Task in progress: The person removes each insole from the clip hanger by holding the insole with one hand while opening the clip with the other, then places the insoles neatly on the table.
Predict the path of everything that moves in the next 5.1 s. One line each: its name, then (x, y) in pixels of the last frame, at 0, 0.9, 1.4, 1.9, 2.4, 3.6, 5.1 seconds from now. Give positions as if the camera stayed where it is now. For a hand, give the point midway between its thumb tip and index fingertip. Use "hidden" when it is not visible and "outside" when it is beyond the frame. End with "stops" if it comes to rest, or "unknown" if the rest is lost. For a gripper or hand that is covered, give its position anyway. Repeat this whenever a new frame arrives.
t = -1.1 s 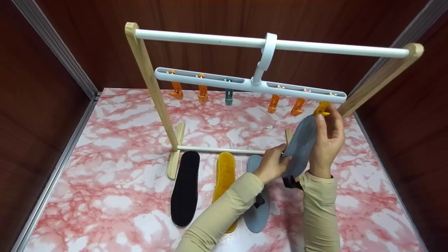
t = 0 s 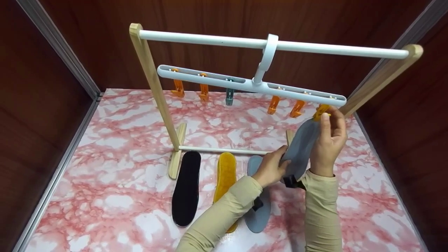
gray insole: (300, 150) (289, 157) (279, 162) (269, 171) (263, 183) (258, 191) (259, 192)
yellow hanger clip: (321, 112) (324, 109) (330, 110) (331, 111) (329, 113) (333, 114) (332, 115)
left hand: (295, 153) (285, 161) (278, 163) (269, 171) (264, 180) (257, 186) (255, 186)
right hand: (328, 108) (332, 106) (337, 108) (338, 110) (336, 113) (338, 117) (325, 126)

